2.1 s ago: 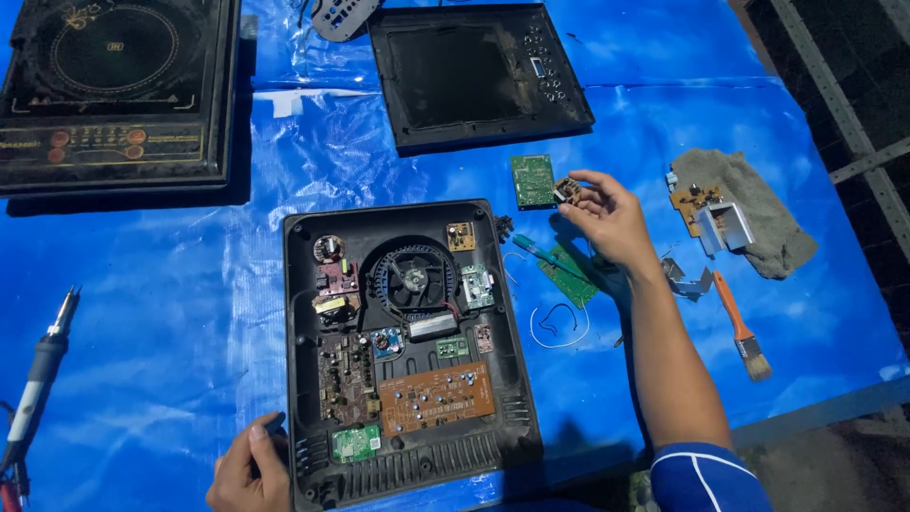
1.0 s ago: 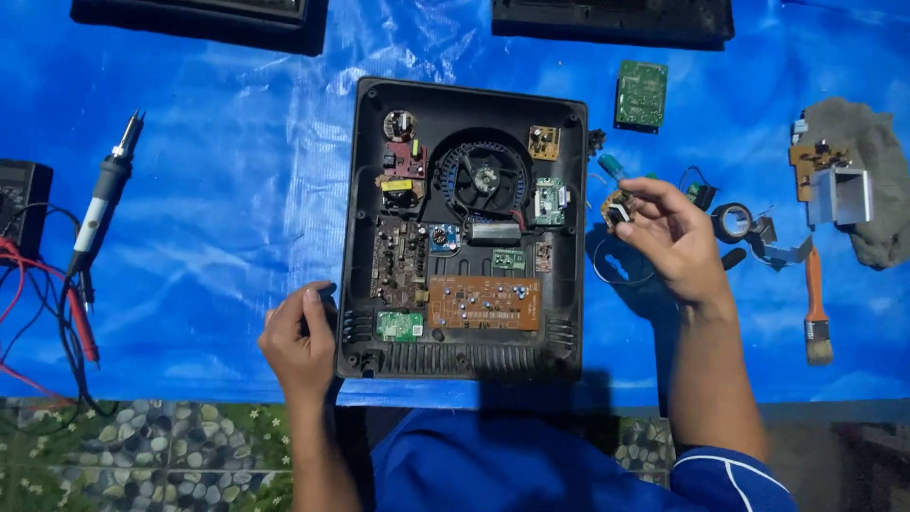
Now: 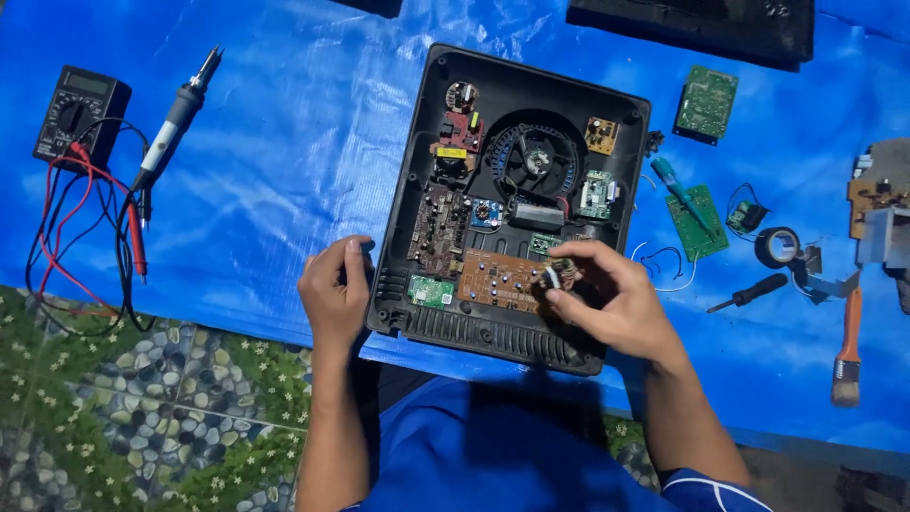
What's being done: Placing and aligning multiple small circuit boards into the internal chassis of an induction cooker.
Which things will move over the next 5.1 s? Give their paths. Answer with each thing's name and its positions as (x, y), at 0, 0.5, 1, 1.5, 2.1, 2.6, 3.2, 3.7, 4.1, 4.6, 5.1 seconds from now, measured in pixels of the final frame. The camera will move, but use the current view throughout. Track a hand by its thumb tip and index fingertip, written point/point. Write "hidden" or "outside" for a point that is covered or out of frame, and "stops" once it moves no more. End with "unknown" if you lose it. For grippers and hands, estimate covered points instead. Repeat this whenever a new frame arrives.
small round circuit board: (560, 274) (573, 271) (668, 272) (653, 242) stops
green circuit board with white label: (431, 292) (431, 292) (431, 292) (431, 292) (428, 290) (430, 292) (459, 282) (516, 244) (507, 244) stops
right hand: (552, 297)/(553, 251) (566, 287)/(571, 247) (662, 278)/(677, 259) (530, 291)/(528, 286) (442, 308)/(450, 290) (446, 307)/(453, 287) (483, 292)/(482, 287) (541, 244)/(533, 236) (526, 249)/(525, 235) stops

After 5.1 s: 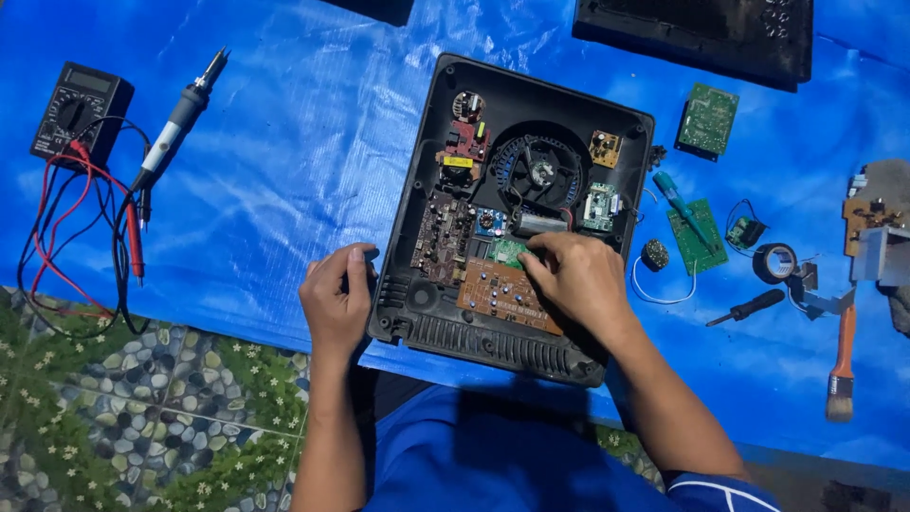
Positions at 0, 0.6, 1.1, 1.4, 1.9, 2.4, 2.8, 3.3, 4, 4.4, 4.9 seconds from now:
small round circuit board: (654, 255) (654, 255) (654, 255) (654, 255) (654, 255) (654, 255) (636, 226) (428, 300) (424, 295) stops
left hand: (352, 250)/(376, 249) (353, 250)/(377, 249) (353, 249)/(377, 248) (355, 247)/(379, 247) (359, 253)/(375, 250) (382, 272)/(383, 259) (359, 252)/(387, 252) stops
right hand: (530, 258)/(530, 247) (528, 259)/(528, 245) (529, 254)/(528, 241) (546, 259)/(549, 213) (593, 210)/(661, 84) (673, 272)/(697, 241) (662, 238)/(646, 224) (440, 304)/(422, 287) (430, 307)/(433, 293) stops

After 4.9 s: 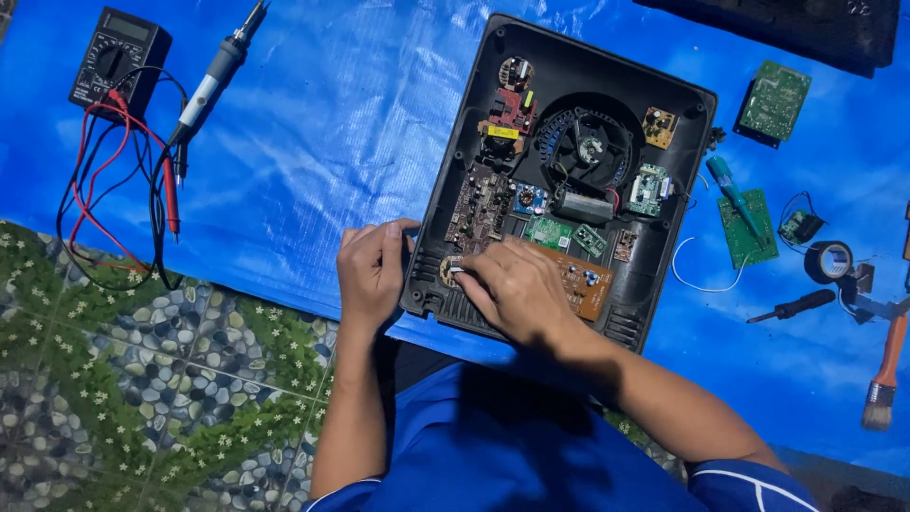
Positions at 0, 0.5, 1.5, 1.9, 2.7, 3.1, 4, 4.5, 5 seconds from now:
large brown rectangular circuit board: (574, 280) (574, 280) (516, 264) (537, 267) (540, 268) (542, 267) (545, 264) (558, 269) (558, 269)
right hand: (463, 275)/(464, 267) (461, 272)/(465, 269) (522, 253)/(518, 243) (542, 288)/(540, 264) (542, 301)/(541, 266) (541, 302)/(542, 269) (551, 283)/(551, 251) (547, 258)/(549, 234) (540, 218)/(538, 203)

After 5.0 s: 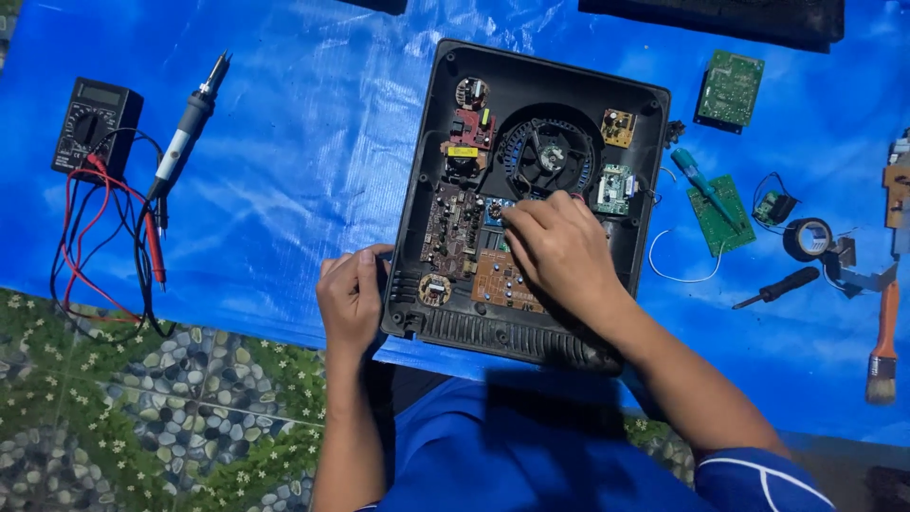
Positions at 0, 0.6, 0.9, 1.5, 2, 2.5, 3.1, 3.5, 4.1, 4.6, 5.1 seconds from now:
green circuit board with white label: (503, 243) (503, 243) (503, 243) (503, 243) (503, 243) (521, 244) (516, 241) stops
right hand: (508, 231)/(505, 217) (508, 220)/(503, 216) (508, 221)/(505, 218) (508, 226)/(506, 220) (548, 253)/(542, 244) (540, 238)/(542, 235) (526, 237)/(531, 235) (529, 243)/(533, 238) (534, 236)/(542, 233) (527, 241)/(541, 242) (528, 241)/(540, 240)

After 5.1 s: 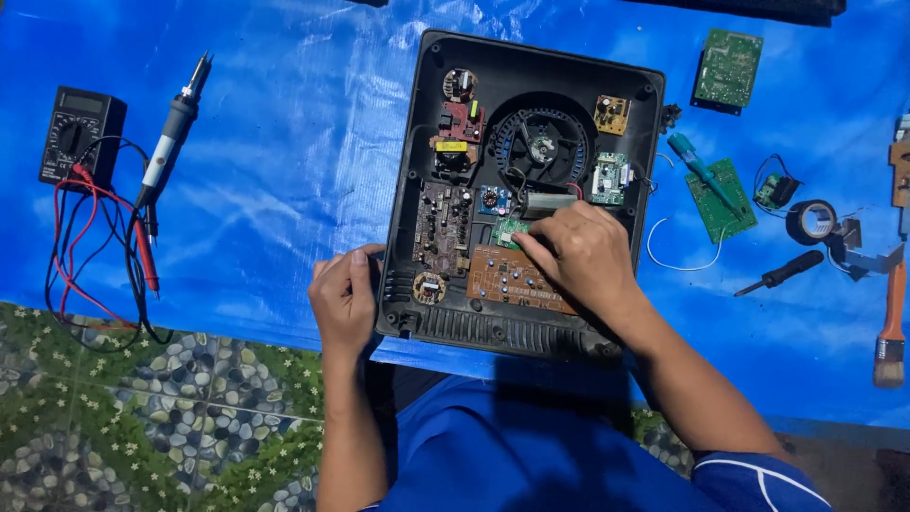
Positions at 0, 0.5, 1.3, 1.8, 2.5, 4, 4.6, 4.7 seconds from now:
right hand: (521, 235)/(534, 234) (524, 234)/(533, 232) (522, 273)/(525, 252) (525, 295)/(524, 268) (610, 258)/(609, 227) (581, 247)/(583, 233) (751, 241)/(757, 227) (770, 239)/(781, 223)

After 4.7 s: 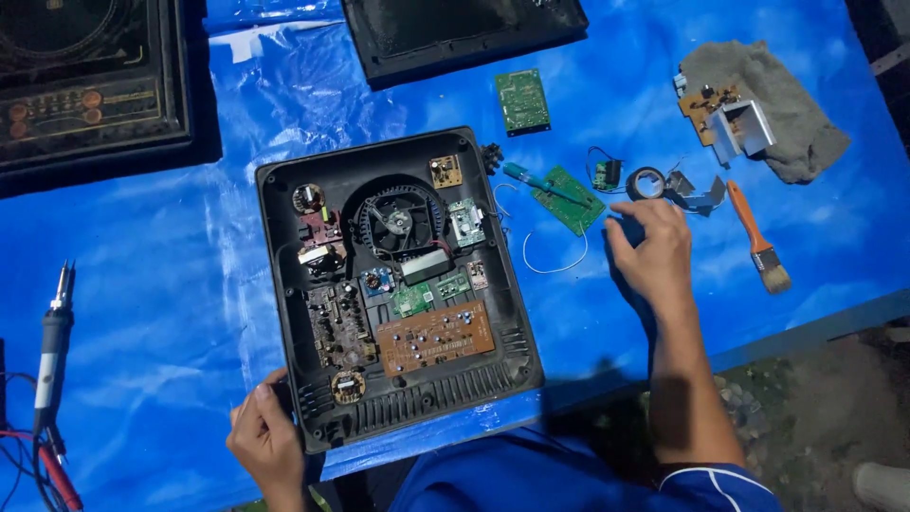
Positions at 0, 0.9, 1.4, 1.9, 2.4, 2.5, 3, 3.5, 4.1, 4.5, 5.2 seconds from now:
small green module with black block: (607, 174) (607, 174) (606, 173) (603, 171) (584, 181) stops
thin black wire: (594, 148) (594, 148) (595, 153) (595, 158) (662, 150) (673, 139) (571, 267) (460, 407) (476, 360) hidden hidden
left hand: (264, 387)/(291, 385) (262, 387)/(292, 394) (267, 389)/(292, 373) (267, 389)/(290, 373) (256, 393)/(276, 371) (252, 396)/(268, 372) (406, 440)/(363, 402) (444, 428)/(442, 425) (424, 413)/(428, 403) (363, 427)/(363, 416) (278, 409)/(292, 392)
right hand: (609, 222)/(612, 206) (603, 189)/(613, 171) (606, 186)/(612, 169) (606, 195)/(605, 187) (684, 165)/(693, 157) (697, 170)/(716, 159) (501, 385)/(499, 374) (470, 407)/(467, 401) (531, 315)/(527, 319) (673, 223)/(666, 229) (588, 213)/(599, 184)

